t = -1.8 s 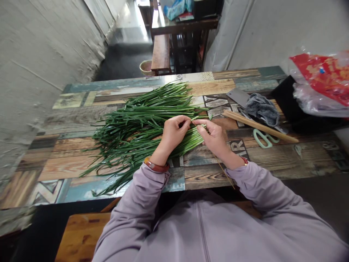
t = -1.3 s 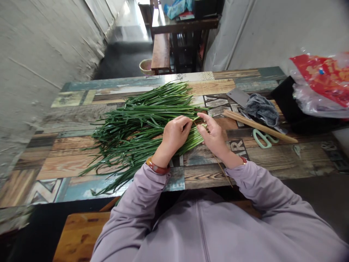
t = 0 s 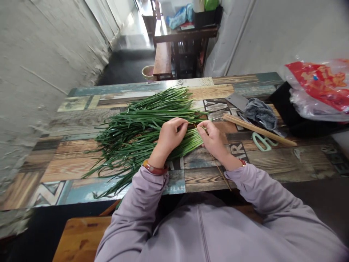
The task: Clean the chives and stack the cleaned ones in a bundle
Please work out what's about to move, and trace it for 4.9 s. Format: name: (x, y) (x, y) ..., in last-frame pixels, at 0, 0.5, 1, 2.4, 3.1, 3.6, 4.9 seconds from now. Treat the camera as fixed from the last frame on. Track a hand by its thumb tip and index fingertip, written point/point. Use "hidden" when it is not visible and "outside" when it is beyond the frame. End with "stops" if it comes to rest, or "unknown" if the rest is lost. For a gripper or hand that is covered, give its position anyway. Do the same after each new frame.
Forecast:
single chive stalk: hidden hidden (154, 122) (156, 126) (157, 131) (156, 132) hidden
left hand: (186, 125)/(189, 127) (180, 122)/(183, 122) (181, 125)/(181, 127) (191, 126)/(194, 127) (189, 126)/(193, 127) (190, 126)/(194, 128) (184, 122)/(187, 123)

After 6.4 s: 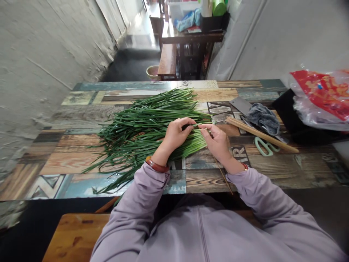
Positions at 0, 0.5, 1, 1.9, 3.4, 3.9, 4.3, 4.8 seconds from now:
right hand: (202, 130)/(199, 128) (202, 130)/(199, 128) (202, 130)/(199, 129) (202, 130)/(199, 129) (202, 129)/(203, 124) (201, 129)/(201, 123) (208, 126)/(203, 126) (217, 123)/(204, 123)

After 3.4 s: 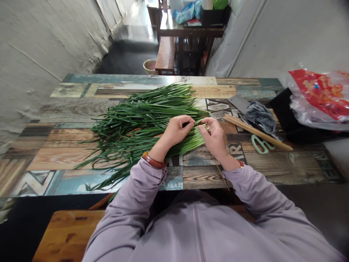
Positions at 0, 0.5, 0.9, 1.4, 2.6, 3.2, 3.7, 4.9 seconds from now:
single chive stalk: hidden hidden hidden hidden hidden (154, 118) (156, 129) (155, 130)
left hand: (194, 124)/(195, 129) (191, 123)/(195, 125) (193, 125)/(195, 129) (194, 126)/(196, 127) (185, 118)/(187, 118) (186, 120)/(187, 119) (193, 121)/(195, 124) (194, 123)/(196, 126)
right hand: (199, 126)/(200, 121) (199, 126)/(199, 120) (206, 123)/(201, 122) (215, 120)/(201, 120) (200, 124)/(198, 128) (204, 123)/(199, 128) stops

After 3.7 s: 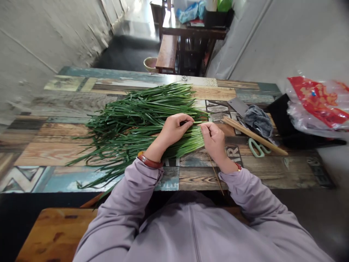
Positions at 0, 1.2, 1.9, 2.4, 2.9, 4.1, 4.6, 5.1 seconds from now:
bunch of green chives: (142, 150) (141, 150) (141, 150) (142, 151) (142, 151) (142, 150) (142, 152) (153, 153)
single chive stalk: (154, 128) (153, 129) (154, 130) (153, 130) (154, 130) (152, 133) (153, 135) hidden
left hand: (192, 122)/(194, 125) (193, 124)/(194, 127) (193, 126)/(193, 130) (193, 124)/(193, 128) (193, 126)/(193, 128) (195, 126)/(194, 130) (195, 126)/(194, 131) (200, 129)/(191, 131)
right hand: (203, 125)/(198, 129) (202, 126)/(197, 129) (201, 126)/(200, 127) (200, 125)/(197, 128) (201, 126)/(195, 128) (200, 126)/(198, 124) (202, 125)/(199, 130) (210, 120)/(200, 126)

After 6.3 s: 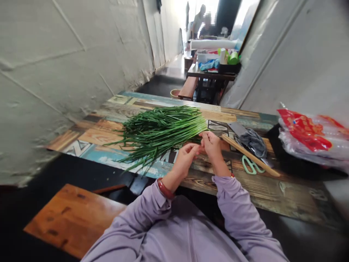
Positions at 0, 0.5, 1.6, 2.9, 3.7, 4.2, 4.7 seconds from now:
left hand: (200, 145)/(200, 148) (200, 125)/(200, 135) unknown

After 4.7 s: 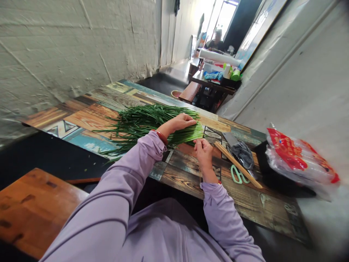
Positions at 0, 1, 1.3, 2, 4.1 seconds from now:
bunch of green chives: (155, 135) (154, 140) (155, 140) (155, 140) (151, 144)
thin bamboo skewer: (199, 164) (195, 167) (195, 167) (195, 168) (192, 173)
left hand: (197, 123)/(191, 129) (201, 133)/(198, 135) (185, 116)/(186, 122) (187, 117)/(190, 119) (183, 131)/(184, 134)
right hand: (198, 139)/(194, 143) (203, 136)/(200, 140) (203, 136)/(200, 140) (202, 136)/(200, 141) (196, 139)/(194, 144)

